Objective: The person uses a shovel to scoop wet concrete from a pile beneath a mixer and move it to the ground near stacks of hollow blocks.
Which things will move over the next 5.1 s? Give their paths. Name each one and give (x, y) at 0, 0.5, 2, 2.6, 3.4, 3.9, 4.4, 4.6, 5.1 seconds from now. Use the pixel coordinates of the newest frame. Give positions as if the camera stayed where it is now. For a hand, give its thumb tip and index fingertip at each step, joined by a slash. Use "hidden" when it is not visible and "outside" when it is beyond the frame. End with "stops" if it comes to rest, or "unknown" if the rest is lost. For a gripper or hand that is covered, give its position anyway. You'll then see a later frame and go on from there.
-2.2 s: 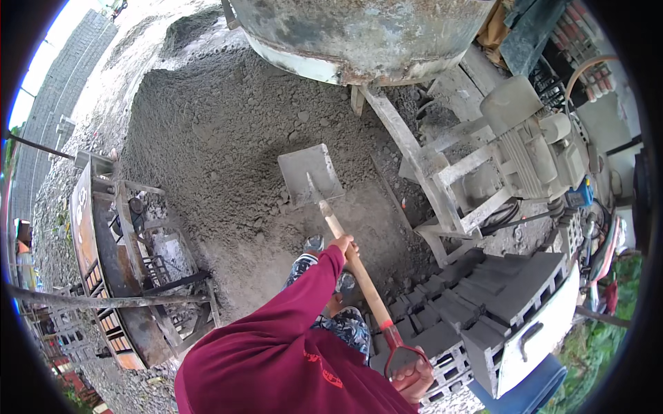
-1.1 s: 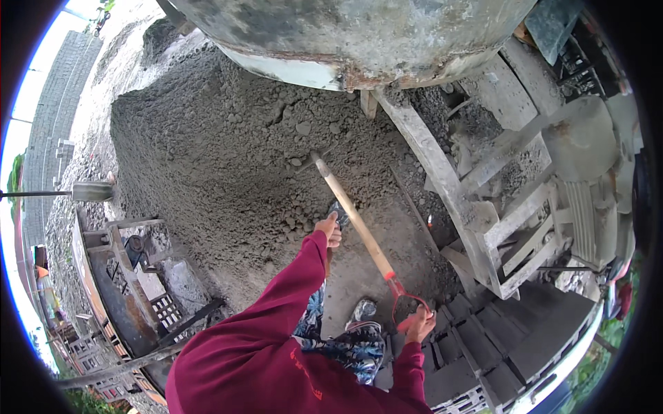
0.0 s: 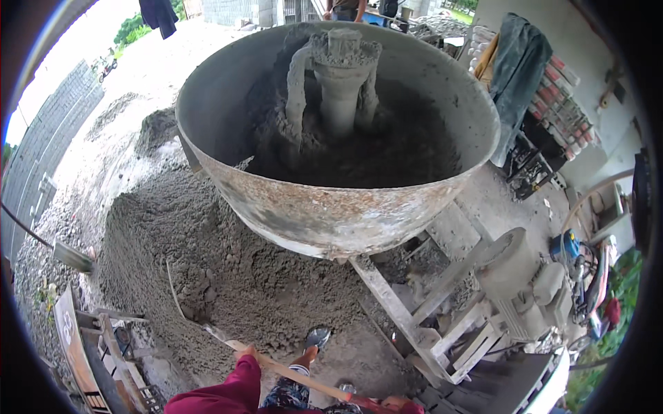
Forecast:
shovel with wooden shaft and red D-handle: (278, 368) (276, 406) (272, 305) (307, 307) (314, 349) (252, 348) outside outside outside
left hand: (252, 344)/(242, 349) (243, 385)/(245, 384) (279, 294)/(287, 302) (290, 299)/(292, 310) (311, 331)/(311, 335) (228, 328)/(224, 335) (267, 405)/(269, 407) (281, 413)/outside outside
right hand: (388, 398)/(385, 398) outside/(410, 407) (294, 354)/(296, 358) (357, 373)/(358, 374) outside (370, 381)/(367, 386) (454, 400)/(446, 399) outside outside

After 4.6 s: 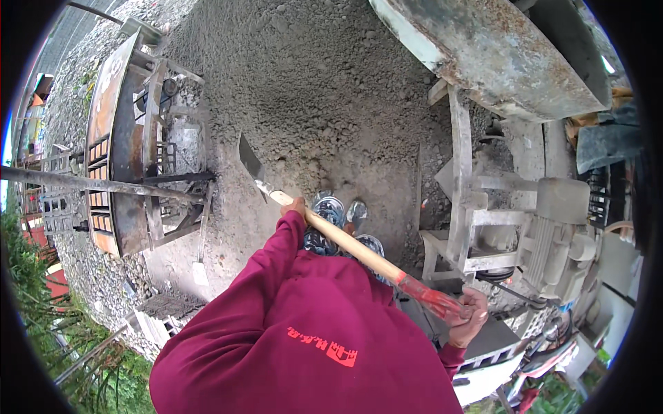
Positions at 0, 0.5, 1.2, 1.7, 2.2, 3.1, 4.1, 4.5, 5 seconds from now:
shovel with wooden shaft and red D-handle: (334, 234) (294, 225) (282, 236) (320, 225) (323, 245) (333, 231) (320, 246) (329, 255) (335, 259)
left hand: (300, 198)/(299, 205) (294, 205)/(292, 212) (288, 219)/(285, 225) (331, 220)/(320, 221) (332, 249)/(313, 242) (337, 236)/(328, 228) (326, 242)/(314, 241) (338, 261)/(326, 258) (344, 262)/(335, 260)
right hand: (479, 304)/(470, 293) (356, 283)/(363, 275) (325, 293)/(326, 293) (372, 328)/(368, 325) (371, 345)/(359, 351) (368, 330)/(356, 328) (367, 335)/(356, 339) (381, 352)/(373, 351) (389, 357)/(377, 354)

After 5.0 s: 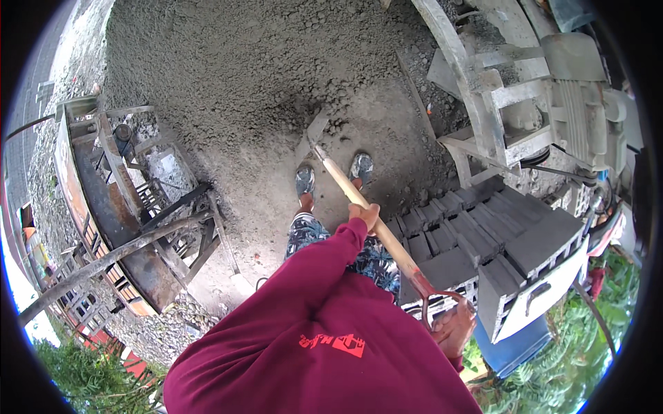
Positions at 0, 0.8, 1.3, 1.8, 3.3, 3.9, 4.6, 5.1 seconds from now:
shovel with wooden shaft and red D-handle: (365, 209) (377, 217) (380, 204) (357, 195) (333, 231) (327, 245) (363, 267) (362, 230)
left hand: (376, 206)/(366, 208) (385, 216)/(370, 215) (386, 209)/(377, 208) (366, 195)/(353, 187) (341, 228)/(335, 225) (331, 231)/(326, 235) (365, 250)/(357, 251) (370, 218)/(361, 209)
right hand: (470, 301)/(454, 301) (457, 328)/(442, 323) (445, 319)/(429, 315) (400, 313)/(383, 305) (368, 336)/(353, 329) (380, 333)/(369, 333) (413, 357)/(400, 350) (351, 334)/(349, 322)

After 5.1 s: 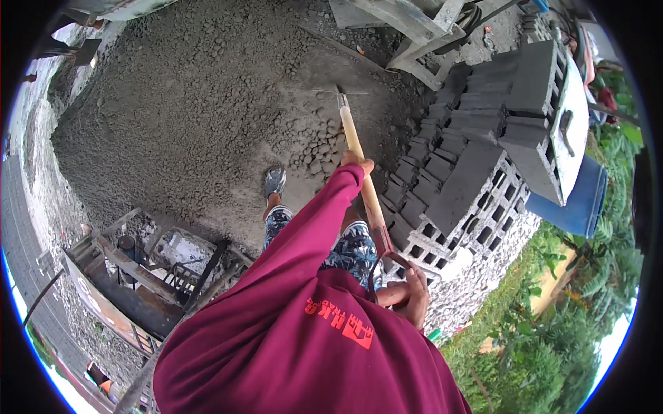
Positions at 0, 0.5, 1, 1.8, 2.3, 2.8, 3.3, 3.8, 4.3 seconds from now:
shovel with wooden shaft and red D-handle: (363, 174) (350, 230) (327, 253) (356, 290) (411, 325) (391, 287) (365, 287) (330, 203) (252, 133)
left hand: (366, 163)/(353, 162) (362, 228)/(348, 215) (343, 242)/(335, 231) (214, 202)/(215, 203) (262, 240)/(263, 237) (387, 250)/(385, 254) (367, 273)/(363, 274) (330, 181)/(327, 184) (254, 117)/(248, 124)
right hand: (419, 274)/(411, 266) (374, 362)/(371, 351) (334, 353)/(325, 343) (391, 351)/(412, 309) (400, 359)/(412, 345) (407, 383)/(404, 383) (397, 364)/(396, 362) (373, 285)/(373, 287) (391, 226)/(388, 224)

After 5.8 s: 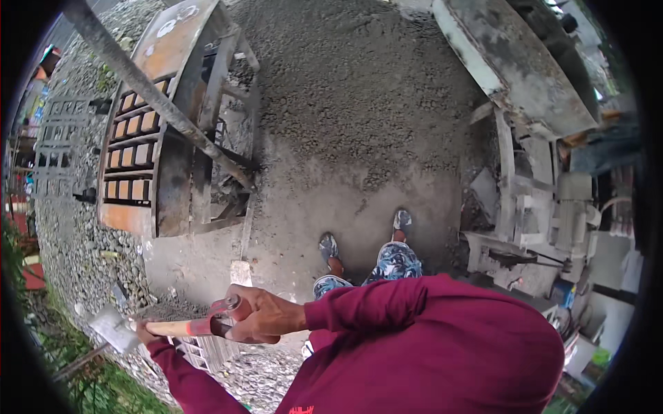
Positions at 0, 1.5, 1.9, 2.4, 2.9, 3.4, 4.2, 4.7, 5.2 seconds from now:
shovel with wooden shaft and red D-handle: (171, 328) (441, 234) (450, 205) (425, 202) (436, 204) (414, 145) (415, 255) (395, 213) (417, 170)
left hand: (138, 319)/(144, 315) (433, 252)/(430, 253) (446, 221)/(442, 225) (432, 182)/(428, 185) (440, 192)/(438, 194) (390, 108)/(379, 106) (410, 249)/(409, 251) (397, 200)/(395, 203) (395, 129)/(386, 129)
right hand: (232, 336)/(234, 314) (454, 299)/(450, 297) (459, 263)/(458, 262) (436, 285)/(431, 283) (478, 303)/(474, 300) (457, 228)/(453, 230) (460, 332)/(457, 331) (443, 324)/(441, 325) (457, 266)/(450, 268)

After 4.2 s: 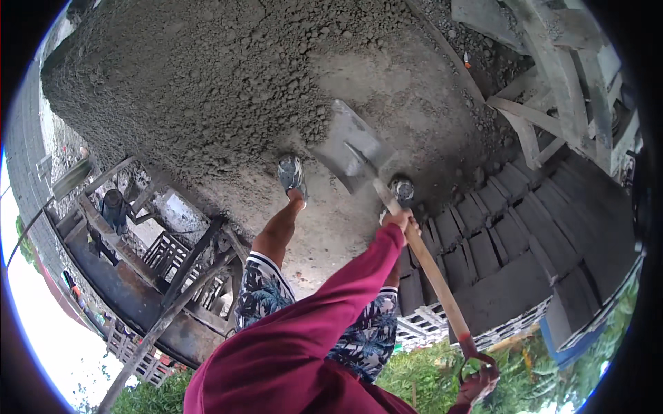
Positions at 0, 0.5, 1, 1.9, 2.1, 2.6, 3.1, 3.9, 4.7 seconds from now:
shovel with wooden shaft and red D-handle: (414, 240) (335, 230) (261, 245) (443, 89) (429, 115) (252, 133) (407, 201) hidden (382, 8)
left hand: (412, 210)/(411, 214) (329, 196)/(330, 200) (189, 191)/(189, 193) (422, 55)/(420, 59) (408, 72)/(405, 74) (201, 99)/(201, 113) (344, 127)/(345, 128) outside outside
right hand: (485, 367)/(486, 359) (459, 362)/(462, 355) (471, 284)/(459, 290) (538, 239)/(537, 243) (532, 278)/(532, 283) (487, 210)/(478, 218) (571, 336)/(565, 332) unknown

